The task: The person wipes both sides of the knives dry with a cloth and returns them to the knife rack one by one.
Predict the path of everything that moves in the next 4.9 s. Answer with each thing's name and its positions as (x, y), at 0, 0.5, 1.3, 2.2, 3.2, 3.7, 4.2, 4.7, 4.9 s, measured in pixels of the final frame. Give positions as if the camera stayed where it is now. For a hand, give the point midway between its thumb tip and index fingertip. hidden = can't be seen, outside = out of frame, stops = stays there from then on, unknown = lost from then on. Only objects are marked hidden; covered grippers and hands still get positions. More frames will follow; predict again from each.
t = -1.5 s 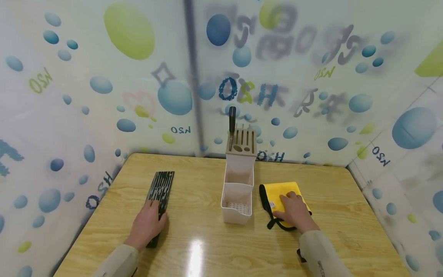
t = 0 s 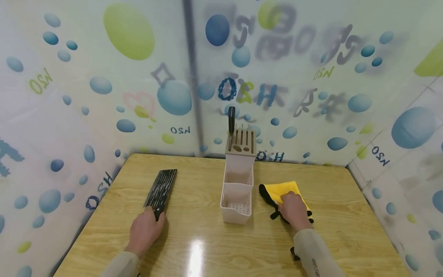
black striped cleaver: (159, 196) (167, 189) (186, 176) (206, 162) (226, 162) (233, 163) (238, 164) (241, 163) (241, 163)
yellow cloth with black trim: (282, 198) (283, 193) (286, 186) (288, 183) (288, 165) (285, 158) (280, 152) (269, 148) (267, 148)
left hand: (153, 215) (160, 208) (179, 201) (195, 194) (211, 195) (216, 194) (220, 195) (223, 194) (223, 193)
right hand: (277, 206) (282, 199) (288, 190) (289, 186) (287, 166) (285, 160) (281, 152) (271, 151) (268, 151)

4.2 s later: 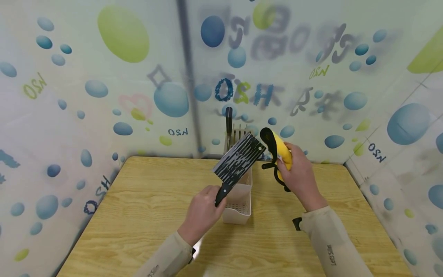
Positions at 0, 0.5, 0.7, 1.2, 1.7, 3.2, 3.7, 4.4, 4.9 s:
black striped cleaver: (236, 164) (240, 164) (240, 164) (240, 164) (241, 163) (243, 156) stops
yellow cloth with black trim: (278, 152) (267, 147) (265, 147) (265, 147) (266, 146) (262, 150) (256, 152) (252, 157) (253, 157)
left hand: (219, 196) (222, 195) (222, 194) (223, 194) (223, 194) (227, 186) stops
right hand: (278, 152) (269, 151) (265, 151) (255, 151) (258, 150) (250, 157) (244, 162) (240, 168) (240, 167)

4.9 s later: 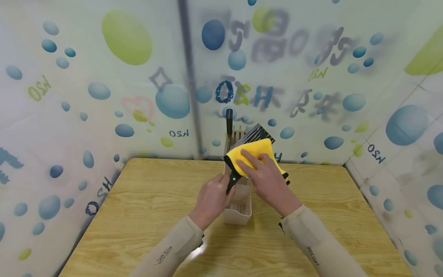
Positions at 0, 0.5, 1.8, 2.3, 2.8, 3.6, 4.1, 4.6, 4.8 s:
yellow cloth with black trim: (253, 158) (251, 156) (260, 150) (266, 146) (270, 143) (275, 140) (269, 147) (264, 150) (263, 152)
right hand: (240, 168) (237, 166) (247, 159) (253, 154) (259, 149) (264, 145) (256, 152) (251, 157) (249, 158)

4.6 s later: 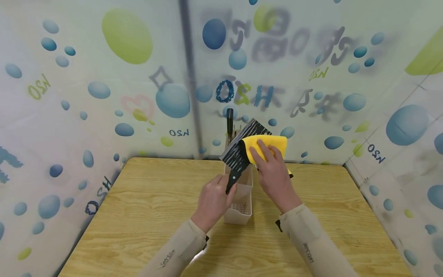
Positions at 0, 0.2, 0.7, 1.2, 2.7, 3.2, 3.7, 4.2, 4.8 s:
black striped cleaver: (242, 152) (242, 151) (243, 149) (243, 147) (245, 145) (244, 142) (244, 140) (244, 141) (245, 145)
yellow cloth with black trim: (265, 150) (263, 151) (259, 153) (258, 154) (257, 155) (256, 157) (253, 161) (254, 158) (261, 147)
left hand: (229, 183) (230, 182) (231, 177) (234, 178) (234, 179) (235, 176) stops
right hand: (252, 156) (250, 158) (247, 162) (246, 163) (247, 163) (246, 166) (244, 170) (247, 166) (254, 156)

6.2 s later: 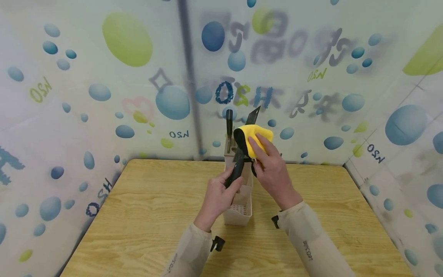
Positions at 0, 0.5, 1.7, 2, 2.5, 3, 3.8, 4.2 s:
yellow cloth with black trim: (253, 140) (244, 146) (252, 137) (255, 132) (259, 124) (259, 123) (253, 136) (253, 142)
left hand: (238, 171) (237, 173) (233, 179) (233, 181) (233, 180) (232, 179) stops
right hand: (249, 148) (241, 155) (247, 144) (251, 139) (255, 129) (254, 127) (248, 141) (247, 148)

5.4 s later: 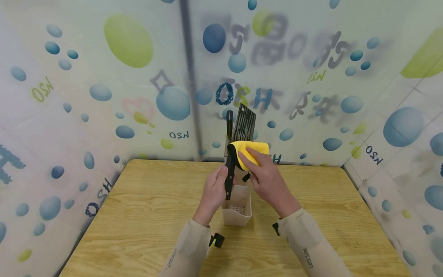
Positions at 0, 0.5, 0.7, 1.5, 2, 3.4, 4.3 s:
yellow cloth with black trim: (248, 155) (247, 159) (247, 159) (250, 151) (254, 142) (259, 128) (250, 148)
left hand: (226, 171) (226, 166) (227, 166) (231, 176) stops
right hand: (242, 162) (241, 167) (242, 168) (245, 157) (249, 148) (250, 134) (242, 155)

